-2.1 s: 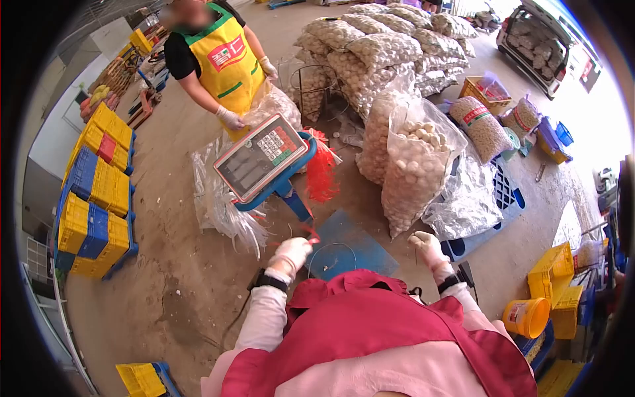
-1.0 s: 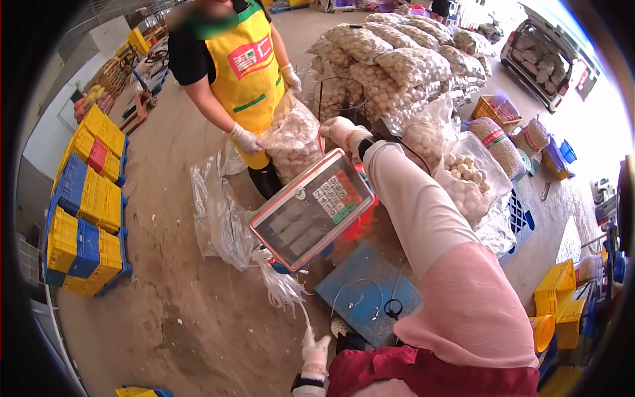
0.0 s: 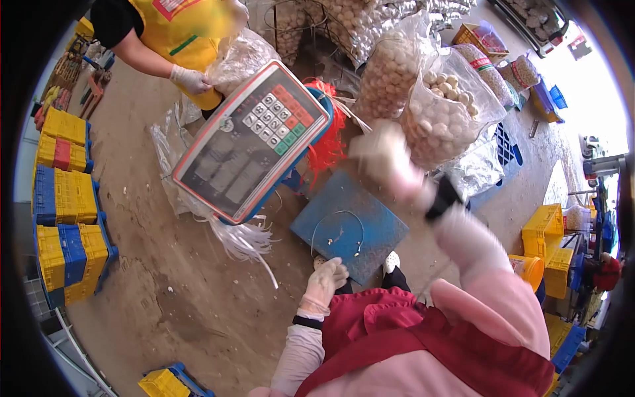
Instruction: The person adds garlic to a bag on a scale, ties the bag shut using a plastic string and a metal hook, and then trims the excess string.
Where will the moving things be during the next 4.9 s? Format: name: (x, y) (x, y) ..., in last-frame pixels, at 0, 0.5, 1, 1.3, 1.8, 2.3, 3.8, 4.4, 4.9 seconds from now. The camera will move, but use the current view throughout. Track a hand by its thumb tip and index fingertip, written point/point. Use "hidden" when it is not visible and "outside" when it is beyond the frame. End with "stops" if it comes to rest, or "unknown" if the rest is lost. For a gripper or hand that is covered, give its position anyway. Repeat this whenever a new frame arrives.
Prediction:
red plastic string: (292, 96) (285, 140) (285, 140) (285, 140) hidden hidden hidden hidden hidden
white plastic string: (337, 210) (337, 210) (342, 222) (376, 225) (386, 272) (404, 255) (373, 271) (364, 277) (393, 273)
thin metal hook needle: hidden (311, 297) (331, 301) (325, 284) (401, 311) (436, 377) (373, 367) (394, 353) (406, 345)
left hand: (336, 266)/(340, 259) (299, 285)/(300, 286) (327, 289)/(327, 285) (329, 284)/(327, 281) (414, 316)/(409, 304) (422, 396)/(431, 373) (409, 355)/(409, 346) (180, 370)/(156, 368) (440, 334)/(429, 317)
right hand: (360, 160)/(355, 152) (365, 242)/(364, 244) (367, 230)/(369, 229) (408, 208)/(403, 205) (466, 335)/(465, 323) (491, 318)/(467, 315) (452, 342)/(432, 330) (493, 278)/(485, 267) (473, 319)/(467, 310)

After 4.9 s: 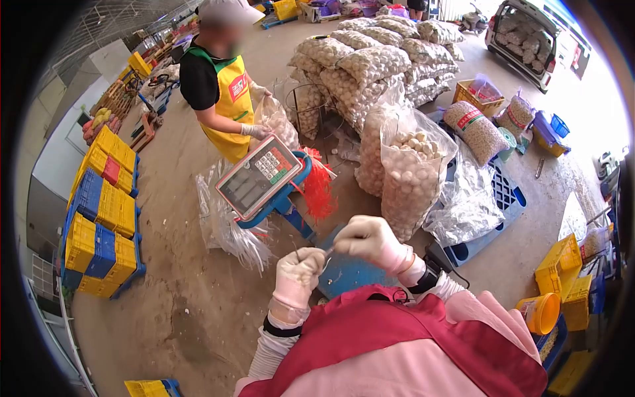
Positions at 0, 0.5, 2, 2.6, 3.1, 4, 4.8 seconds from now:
white plastic string: (328, 253) (324, 240) (317, 259) (264, 261) (301, 273) (269, 213) (266, 221)
thin metal hook needle: (300, 258) (308, 243) (314, 236) (260, 243) (301, 218) (276, 196) hidden
left hand: (318, 251)/(323, 253) (322, 248)/(329, 246) (311, 269)/(312, 262) (301, 271)/(308, 266) (285, 262)/(276, 251) (274, 301)/(274, 297) (277, 306)/(278, 302)
right hand: (343, 246)/(340, 241) (333, 231)/(324, 229) (325, 234)/(316, 215) (279, 250)/(275, 253) (312, 232)/(312, 236) (280, 201)/(282, 199) (272, 213)/(275, 215)

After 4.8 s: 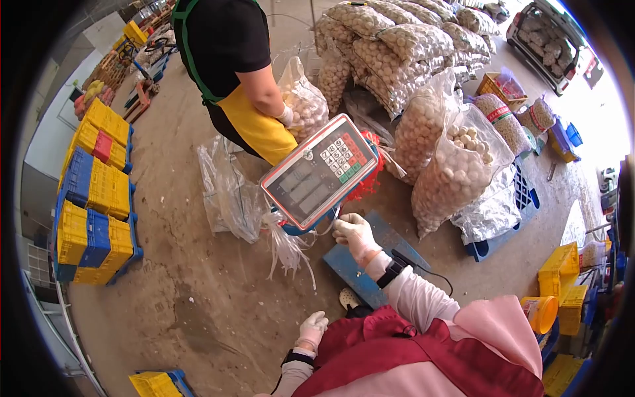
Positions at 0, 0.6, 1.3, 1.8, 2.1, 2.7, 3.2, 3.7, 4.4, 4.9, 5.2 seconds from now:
white plastic string: (325, 228) (338, 216) (351, 204) stops
open clear bag of garlic: (456, 171) (456, 171) (456, 171) (452, 155) (457, 156) (472, 175) (488, 200) (522, 204) (466, 291) (428, 248) (413, 239)
left hand: (326, 319)/(323, 313) (329, 318)/(326, 311) (370, 259)/(367, 253) (437, 146)/(429, 143) (473, 128)/(466, 125) (473, 147)/(474, 146) (509, 196)/(508, 196) (539, 224)/(538, 229) (481, 330)/(486, 323) (419, 319)/(411, 310) (418, 306)/(424, 301)
right hand: (337, 221)/(339, 222) (339, 191)/(342, 192) (468, 235)/(473, 228) (489, 173)/(489, 171) (494, 173)/(494, 173) (502, 185)/(502, 185) (521, 218)/(521, 220) (562, 197)/(567, 203) (505, 224)/(511, 228) (452, 201)/(435, 183) (427, 190)/(422, 190)

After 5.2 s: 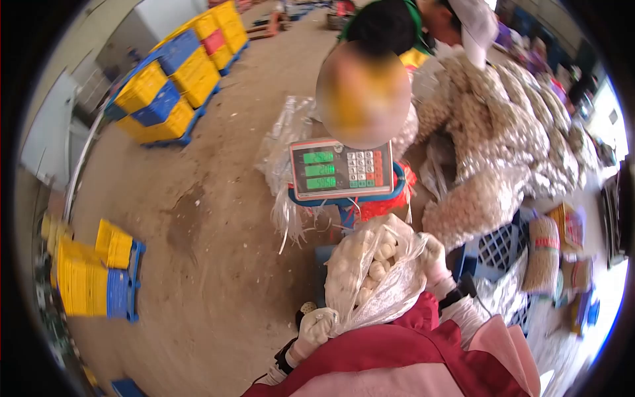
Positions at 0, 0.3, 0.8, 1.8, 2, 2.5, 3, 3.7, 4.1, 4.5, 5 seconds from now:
open clear bag of garlic: (373, 273) (344, 286) (335, 318) (329, 329) (327, 315) (341, 297) stops
handful of garlic bulbs: hidden hidden hidden hidden hidden hidden hidden (323, 296) (330, 310) (312, 319) (302, 339)
garlic bulb: hidden hidden hidden hidden hidden hidden hidden (343, 287) (345, 287) (325, 317) (304, 341)
left hand: (326, 322)/(334, 322) (284, 317)/(291, 322) (274, 341)/(275, 353) (284, 318)/(264, 292) (272, 308)/(262, 285) (329, 328)/(331, 324) (343, 319)/(342, 306) (336, 309)/(337, 302) (335, 315)/(339, 308) (310, 318)/(328, 307) (290, 332)/(296, 346)
right hand: (414, 243)/(411, 241) (407, 261)/(403, 267) (405, 313)/(404, 314) (338, 360)/(325, 354) (349, 328)/(341, 319) (340, 314)/(324, 300) (339, 289)/(339, 279) (345, 304)/(337, 274) (346, 303)/(340, 277) (327, 331)/(322, 301) (337, 310)/(329, 288)

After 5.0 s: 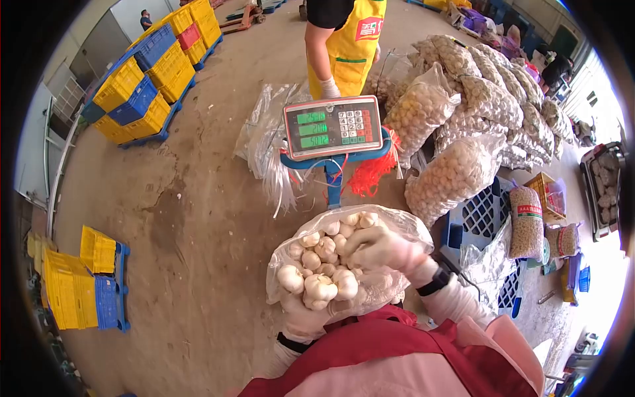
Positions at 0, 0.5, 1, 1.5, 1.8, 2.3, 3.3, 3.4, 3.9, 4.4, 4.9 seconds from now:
clear bag of garlic: (453, 177) (453, 177) (453, 177) (453, 177) (453, 177) (453, 177) (453, 177) (453, 177) (453, 177) (464, 170) (463, 169)
handful of garlic bulbs: (317, 286) (310, 301) (314, 298) (286, 304) (290, 299) (302, 300) (520, 233) (524, 217) (497, 135) (503, 121) (488, 140)
handful of garlic bulbs: hidden hidden hidden hidden hidden (401, 255) (552, 254) (551, 233) (500, 129) (478, 141) hidden
garlic bulb: (319, 288) (314, 305) (317, 304) (289, 310) (293, 305) (305, 307) (520, 239) (524, 222) (499, 139) (505, 123) hidden
left hand: (304, 280)/(311, 297) (302, 297)/(307, 312) (332, 305)/(311, 306) (331, 302)/(303, 308) (315, 304)/(296, 308) (316, 306)/(306, 304) (522, 230)/(524, 234) (522, 210)/(522, 218) (492, 128)/(492, 138) (500, 114)/(501, 124) (493, 142)/(490, 145)
right hand: (348, 252)/(336, 234) (318, 245)/(320, 232) (323, 275)/(313, 255) (316, 293)/(309, 274) (332, 306)/(319, 294) (407, 275)/(402, 271) (559, 259)/(545, 258) (558, 238)/(544, 236) (501, 135)/(501, 131) (484, 152)/(476, 142) (497, 141)/(490, 141)

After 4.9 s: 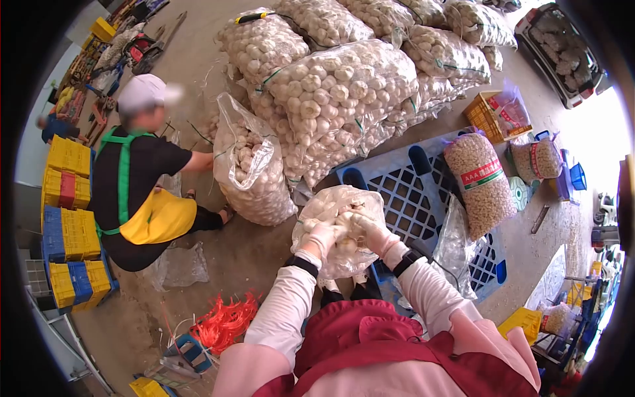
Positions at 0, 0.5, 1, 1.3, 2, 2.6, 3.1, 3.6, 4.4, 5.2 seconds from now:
left hand: (345, 229)/(344, 227) (307, 243)/(298, 245) (296, 263)/(286, 258) (293, 331)/(277, 326) outside outside outside outside outside outside
right hand: (354, 216)/(346, 211) (307, 228)/(304, 224) (330, 232)/(324, 227) (341, 232)/(336, 228) outside outside outside outside outside outside

